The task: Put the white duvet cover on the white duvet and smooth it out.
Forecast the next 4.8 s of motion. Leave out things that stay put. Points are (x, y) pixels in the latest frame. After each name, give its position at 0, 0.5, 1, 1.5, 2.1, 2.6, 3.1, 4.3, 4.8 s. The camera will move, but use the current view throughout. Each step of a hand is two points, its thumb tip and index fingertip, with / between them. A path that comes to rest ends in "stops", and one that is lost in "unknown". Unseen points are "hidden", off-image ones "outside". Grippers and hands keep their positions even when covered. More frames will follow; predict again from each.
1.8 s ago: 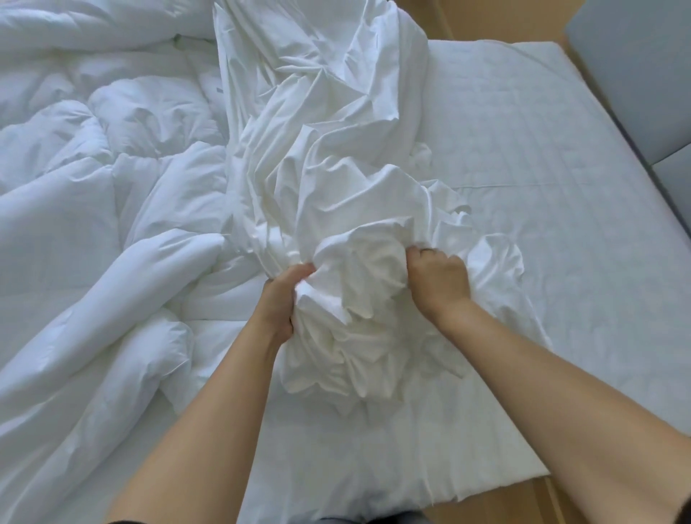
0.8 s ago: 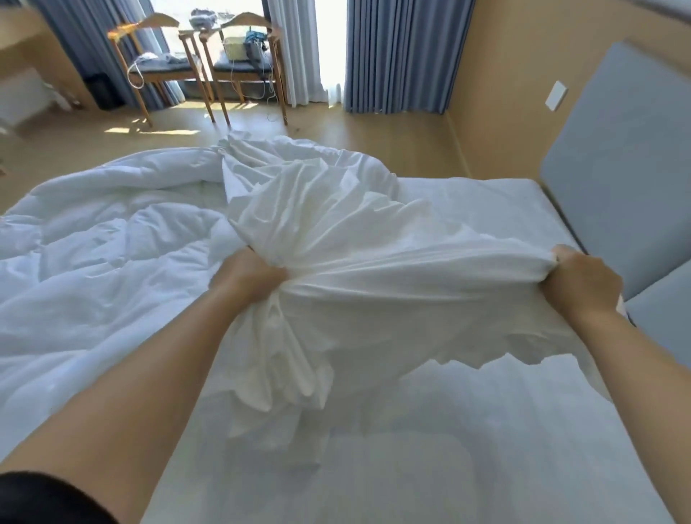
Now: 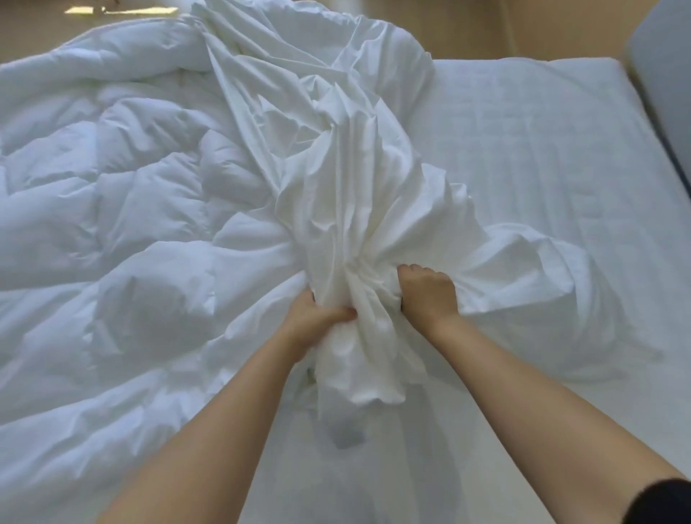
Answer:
white duvet cover: (362, 205) (285, 203) (287, 215) (284, 204) (194, 220) (226, 226) (347, 194) (439, 247) (432, 247)
white quilted duvet: (146, 248) outside outside outside outside outside hidden hidden hidden
left hand: (362, 311)/(347, 287) (140, 288)/(139, 288) (202, 292)/(205, 287) (230, 329)/(224, 315) (56, 324)/(38, 335) (298, 314)/(285, 254) (548, 330)/(542, 278) (549, 317)/(546, 325) (507, 326)/(525, 305)
right hand: (414, 284)/(404, 274) (462, 229)/(460, 233) (357, 275)/(359, 205) (319, 305)/(322, 291) (342, 255)/(331, 262) (316, 309)/(322, 282) (567, 313)/(573, 300) (548, 328)/(554, 335) (543, 337)/(532, 347)

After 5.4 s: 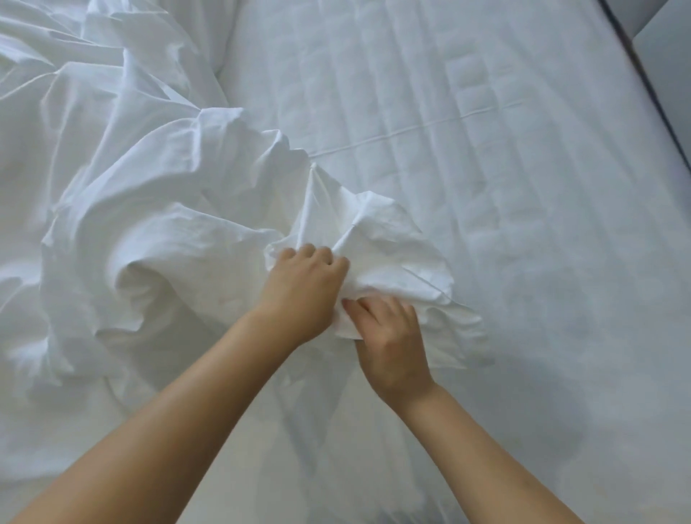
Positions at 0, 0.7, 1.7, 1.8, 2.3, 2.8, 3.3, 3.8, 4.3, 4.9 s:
white duvet cover: (151, 216) (180, 221) (181, 209) (174, 212) (162, 209) (147, 207) (153, 205) (132, 223) outside hidden
left hand: (330, 283)/(336, 269) (389, 312)/(380, 292) (419, 281)/(402, 258) (404, 281)/(394, 263) (377, 247)/(373, 265) (357, 209)/(350, 239) (364, 231)/(336, 256) (386, 326)/(360, 328) (171, 392)/(222, 396) unknown
right hand: (363, 312)/(350, 303) (439, 290)/(457, 315) (403, 252)/(398, 256) (396, 250)/(383, 258) (390, 245)/(365, 256) (400, 267)/(404, 291) (416, 281)/(423, 291) (362, 287)/(351, 279) (219, 488)/(199, 478) unknown

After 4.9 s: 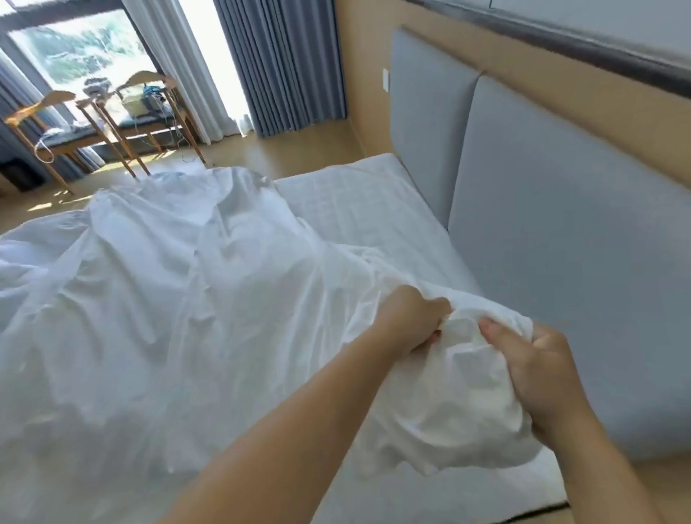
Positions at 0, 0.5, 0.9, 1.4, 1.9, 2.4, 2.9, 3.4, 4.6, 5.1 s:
white duvet cover: (205, 313) (330, 323) (354, 336) (371, 356) (355, 357) (338, 352) (327, 365) (345, 362) (405, 335) (407, 356)
left hand: (439, 303)/(432, 323) (462, 343)/(456, 354) (509, 379)/(512, 403) (443, 406)/(437, 375) (409, 368)/(404, 390) (348, 389)/(348, 407) (356, 419)/(346, 405) (450, 409)/(453, 383) (509, 373)/(488, 365) (523, 432)/(494, 410)
right hand: (478, 319)/(476, 343) (504, 364)/(522, 405) (549, 410)/(555, 442) (503, 412)/(510, 418) (492, 394)/(498, 414) (503, 397)/(507, 419) (498, 402)/(503, 427) (524, 425)/(528, 443) (532, 444)/(520, 446) (575, 455)/(531, 447)

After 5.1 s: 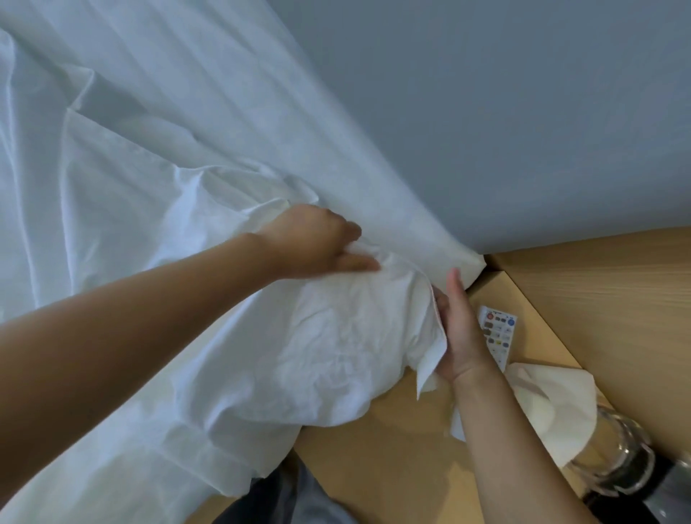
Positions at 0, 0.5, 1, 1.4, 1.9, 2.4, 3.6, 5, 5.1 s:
white duvet cover: (130, 238) (120, 221) (145, 254) outside outside outside outside outside outside
left hand: (376, 263)/(332, 249) (392, 135)/(339, 162) (394, 214)/(372, 206) (109, 320)/(100, 288) outside outside outside outside outside
right hand: (447, 264)/(393, 271) (374, 259)/(367, 248) (418, 265)/(424, 273) (239, 316)/(246, 256) (31, 419)/(49, 411) outside outside outside outside

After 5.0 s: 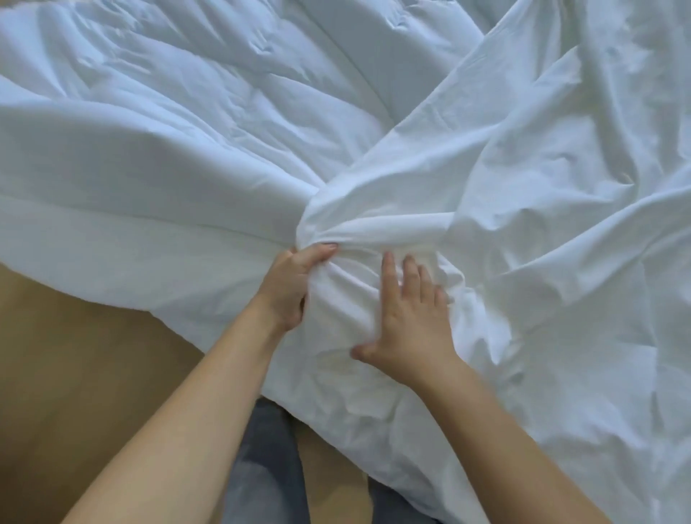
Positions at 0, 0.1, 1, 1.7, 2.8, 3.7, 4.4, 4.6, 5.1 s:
white duvet cover: (540, 238) (521, 241) (543, 251) (552, 270) (515, 253) (401, 205) (309, 168) (286, 164) (293, 199)
white quilted duvet: (184, 140) (175, 131) (204, 117) (199, 118) (241, 63) (218, 39) outside (173, 19) (198, 73)
left hand: (335, 247)/(348, 246) (336, 247)/(349, 243) (353, 249)/(357, 236) (402, 237)/(416, 255) (292, 228)/(318, 175) (199, 223)/(238, 184) (165, 124)/(198, 106) (59, 235)/(144, 196) (117, 222)/(137, 223)
right hand: (353, 336)/(390, 247) (357, 320)/(397, 243) (394, 312)/(436, 303) (390, 272)/(387, 259) (365, 316)/(378, 315) (240, 223)/(241, 212) (136, 194)/(115, 188) (155, 195)/(127, 187) (168, 234)/(150, 223)

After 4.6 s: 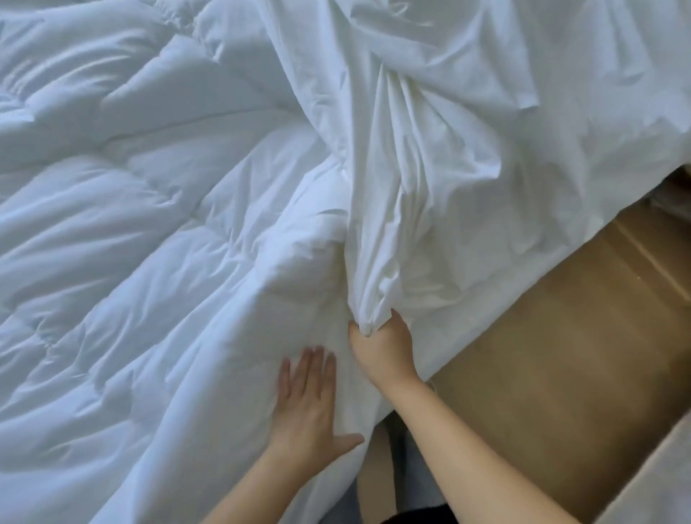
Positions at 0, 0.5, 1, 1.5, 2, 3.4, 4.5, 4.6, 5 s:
white duvet cover: (464, 130) (458, 159) (434, 172) (410, 167) (360, 172) (394, 121) (371, 21) outside outside
white quilted duvet: (162, 238) (183, 266) (123, 256) (99, 232) (99, 232) (15, 251) (69, 138) (114, 89) (269, 29)
left hand: (360, 443)/(329, 350) (319, 409)/(321, 391) (244, 246)/(262, 270) (319, 265)/(321, 275) (174, 268)/(212, 252) (156, 215)/(159, 223) (201, 65)/(219, 65) outside outside
right hand: (358, 321)/(363, 332) (381, 332)/(379, 339) (314, 404)/(336, 409) (273, 357)/(260, 318) (300, 298)/(330, 279) outside outside outside outside

